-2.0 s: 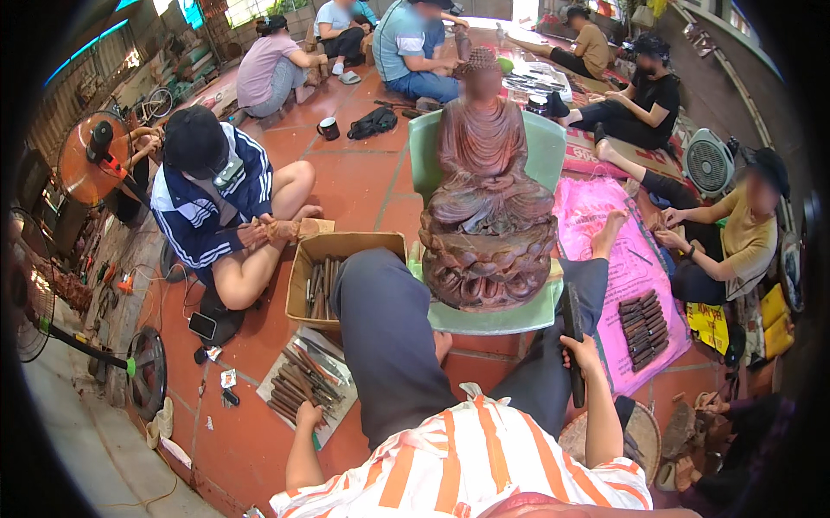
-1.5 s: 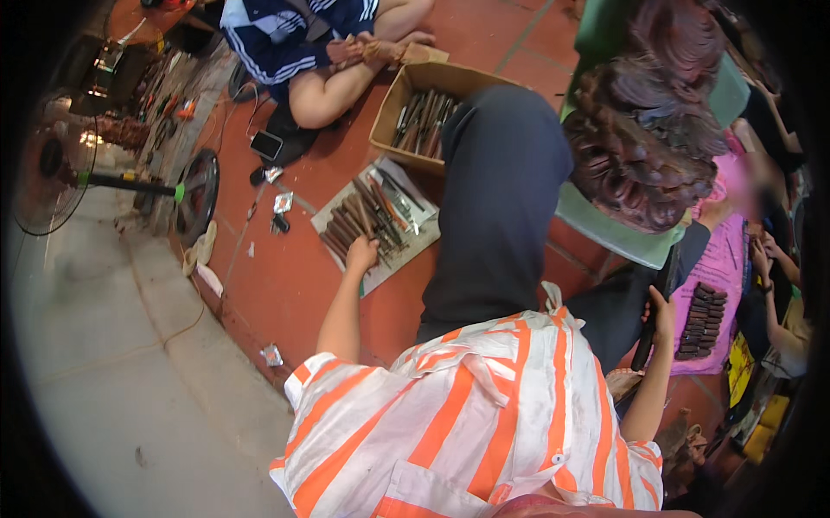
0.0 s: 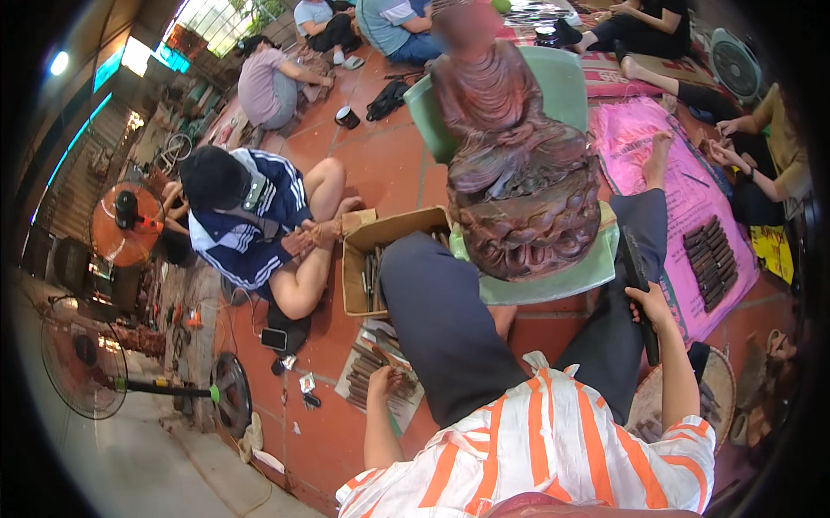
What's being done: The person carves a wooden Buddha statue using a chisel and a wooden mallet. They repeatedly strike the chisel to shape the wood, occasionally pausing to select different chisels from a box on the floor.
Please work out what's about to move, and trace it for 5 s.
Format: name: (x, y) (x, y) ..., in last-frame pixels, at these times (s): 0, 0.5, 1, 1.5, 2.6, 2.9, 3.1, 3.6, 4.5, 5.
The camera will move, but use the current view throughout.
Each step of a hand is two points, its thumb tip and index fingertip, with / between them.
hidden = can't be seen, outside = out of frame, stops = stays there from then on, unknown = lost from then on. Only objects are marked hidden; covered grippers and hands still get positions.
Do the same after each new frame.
dark wooden mallet: (639, 290) (657, 240) (616, 64) (591, 54) (666, 73) (667, 72) outside (673, 75) (658, 70) (653, 67)
flat chisel with reddish-brown handle: (385, 360) (284, 197) outside hidden outside outside outside stops
left hand: (390, 364)/(393, 368) (336, 207)/(333, 204) (460, 25)/(451, 16) (459, 27)/(450, 18) (462, 25)/(456, 16) (461, 26)/(457, 18) (467, 26)/(461, 17) stops
right hand: (628, 291)/(633, 293) (647, 258)/(655, 248) (659, 129)/(667, 77) (648, 113)/(657, 62) (652, 94)/(662, 47) (647, 84)/(658, 40) (645, 77)/(656, 34) (654, 79)/(665, 40) (659, 88)/(671, 54) (658, 87)/(671, 56)

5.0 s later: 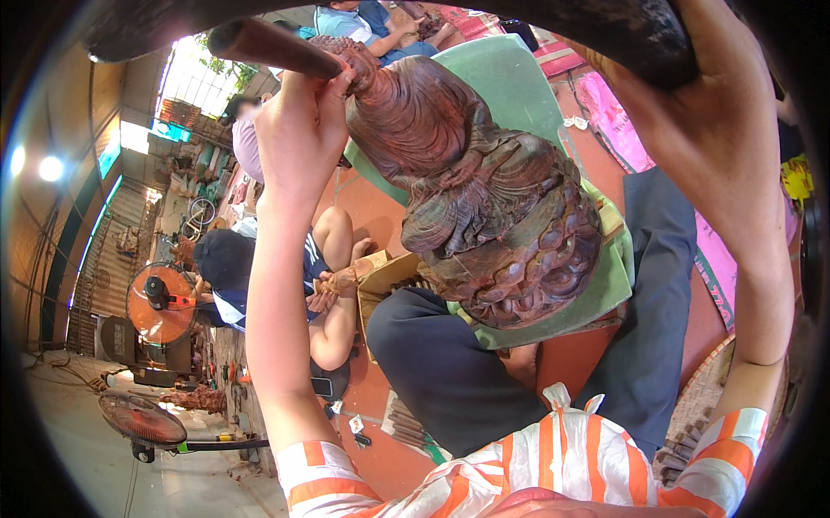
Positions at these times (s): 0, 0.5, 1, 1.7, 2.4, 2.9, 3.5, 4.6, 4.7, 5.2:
dark wooden mallet: (571, 17) (426, 7) (485, 6) (577, 16) (498, 7) (692, 105) (671, 271) (675, 274) (672, 273) (676, 254)
flat chisel with reddish-brown handle: (290, 51) (310, 52) (312, 46) (310, 38) (357, 41) (223, 219) (275, 280) (273, 179) (272, 180) (272, 154)
left hand: (342, 74)/(336, 65) (344, 77)/(341, 70) (345, 74)/(339, 65) (346, 71)/(339, 60) (353, 76)/(349, 61) (279, 212)/(267, 204) (309, 292)/(301, 285) (269, 170)/(298, 170) (277, 173)/(300, 173) (319, 153)/(321, 157)
right hand: (600, 47)/outside (605, 34)/outside (607, 20)/outside (603, 29)/outside (610, 42)/outside (699, 154)/(713, 131) (666, 293)/(675, 282) (667, 294)/(683, 272) (665, 294)/(681, 272) (667, 278)/(674, 269)

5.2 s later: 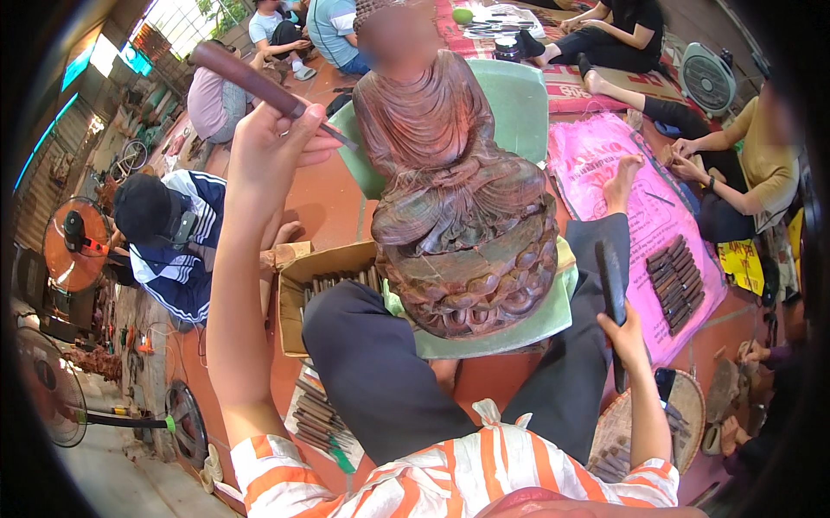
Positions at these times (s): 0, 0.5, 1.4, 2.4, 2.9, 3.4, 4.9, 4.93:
dark wooden mallet: (612, 298) (654, 135) (528, 52) (384, 32) (372, 17) (447, 25) (400, 59) (399, 59)
flat chisel with reddish-brown handle: (268, 91) (277, 48) hidden hidden hidden (236, 112) hidden hidden
left hand: (321, 107)/(318, 114) (364, 51)/(361, 49) (346, 55)/(349, 46) (381, 57)/(367, 50) (387, 46)/(379, 45) (297, 88)/(300, 87) (363, 60)/(366, 45) (362, 59)/(366, 45)
right hand: (601, 317)/(608, 310) (650, 220)/(661, 170) (657, 158)/(653, 58) (655, 123)/(621, 6) (677, 122)/(641, 5) (689, 129)/(668, 17) (708, 133)/(687, 30) (707, 134)/(686, 30)

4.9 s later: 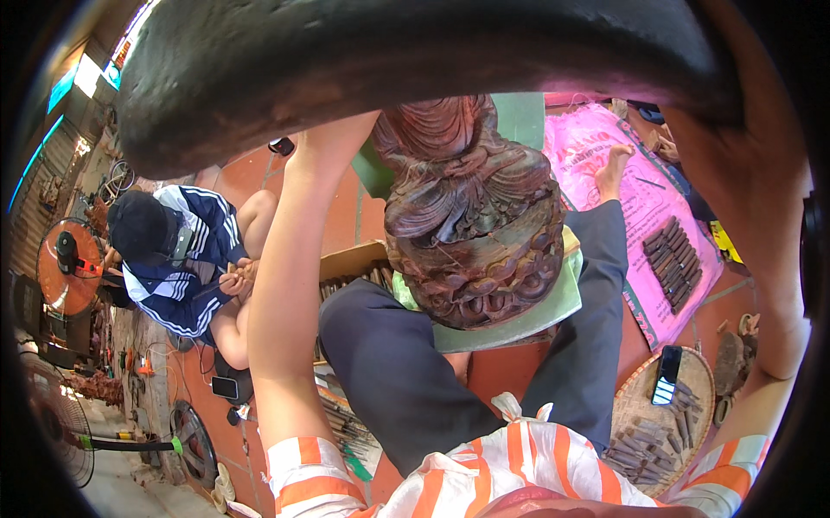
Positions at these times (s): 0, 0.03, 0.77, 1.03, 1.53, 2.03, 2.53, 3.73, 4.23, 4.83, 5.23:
dark wooden mallet: (421, 49) (420, 48) (423, 10) (451, 23) (438, 50) (429, 53) (440, 58) (602, 303) (610, 298) stops
flat chisel with reddish-brown handle: hidden hidden hidden (195, 110) hidden hidden hidden (238, 352) (267, 330) (274, 333) (273, 333)
left hand: (371, 55)/(373, 41) (371, 55)/(373, 41) (395, 47)/(382, 43) (327, 56)/(326, 56) (352, 69)/(350, 55) (367, 69)/(369, 56) (363, 70)/(360, 57) (260, 327)/(262, 326) (288, 305)/(291, 304) (293, 311)/(292, 311) (292, 311)/(293, 310)
right hand: (698, 108)/(677, 21) (697, 108)/(676, 22) (701, 103)/(674, 11) (709, 106)/(684, 18) (703, 105)/(674, 18) (711, 111)/(679, 26) (694, 96)/(641, 8) (600, 316)/(608, 305) (600, 311)/(606, 309) (599, 304)/(604, 305) (598, 304)/(604, 305)

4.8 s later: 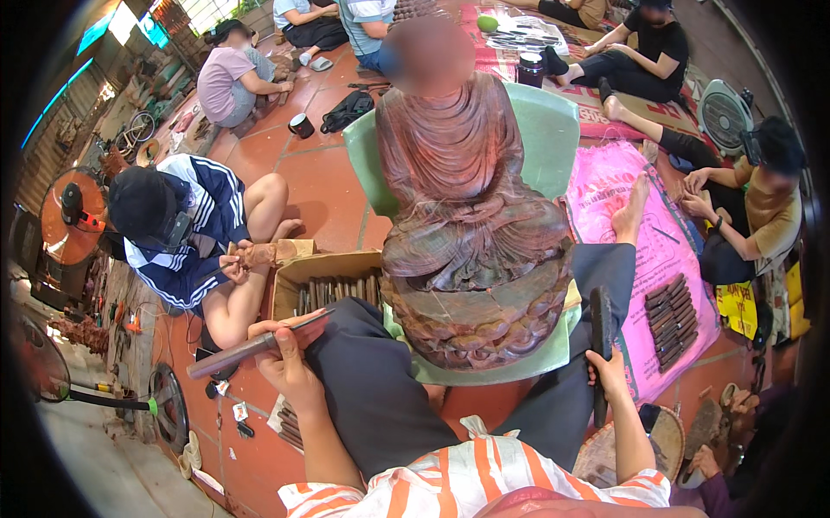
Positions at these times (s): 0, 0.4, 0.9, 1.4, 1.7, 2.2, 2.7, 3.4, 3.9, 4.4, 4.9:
dark wooden mallet: (600, 347) (600, 348) (598, 348) (583, 340) (590, 343) (592, 343) (596, 347) (599, 363) (609, 371) (612, 359) hidden
flat chisel with reddish-brown handle: (257, 344) (256, 345) (256, 346) (253, 340) (249, 337) (224, 336) (287, 428) hidden hidden hidden hidden
left hand: (278, 327)/(278, 324) (277, 327)/(279, 323) (280, 326)/(282, 321) (287, 316)/(286, 314) (276, 320)/(279, 313) (230, 339)/(244, 336) (301, 426)/(305, 430) (312, 443)/(314, 448) (323, 436)/(325, 442) (325, 422)/(330, 425) (325, 436)/(324, 436)
right hand: (589, 354)/(594, 356) (588, 354)/(593, 356) (587, 353)/(592, 356) (573, 348)/(577, 345) (580, 349)/(583, 347) (583, 350)/(586, 348) (585, 350)/(587, 348) (585, 344)/(592, 351) (595, 338)/(600, 350) (604, 339)/(603, 348) (613, 357)/(610, 368)

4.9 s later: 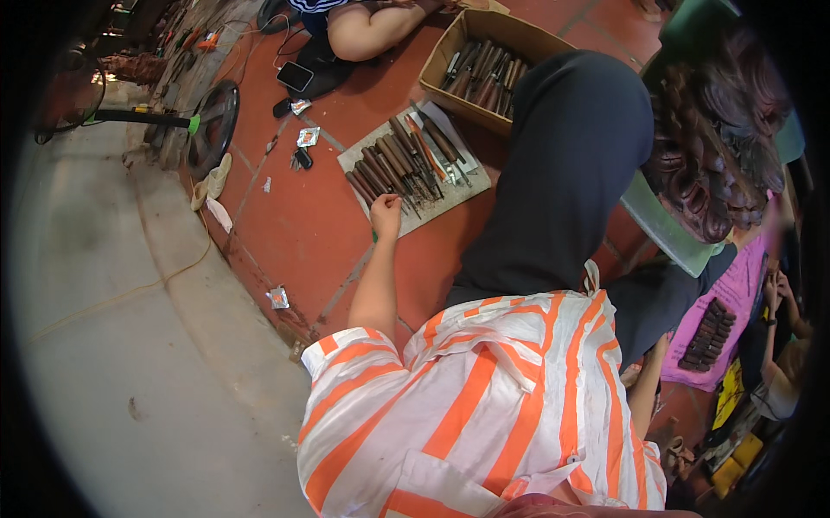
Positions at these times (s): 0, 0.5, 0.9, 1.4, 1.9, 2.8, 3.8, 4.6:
slim chisel with dark handle: hidden hidden (420, 162) (414, 169) (416, 57) hidden hidden hidden
chisel with brown wooden handle: hidden hidden hidden hidden hidden (386, 173) (349, 94) (669, 320)
left hand: (398, 197)/(395, 197) (420, 196)/(415, 199) (434, 188)/(423, 185) (424, 180)/(425, 186) (463, 133)/(461, 109) (410, 187)/(405, 193) (389, 135)/(379, 135) (650, 268)/(658, 275)
right hand: (668, 318)/(657, 325) (691, 293)/(681, 293) (685, 286)/(692, 297) (675, 292)/(680, 289) (618, 454)/(613, 464) (711, 289)/(714, 266) (683, 282)/(682, 266) (674, 358)/(681, 340)

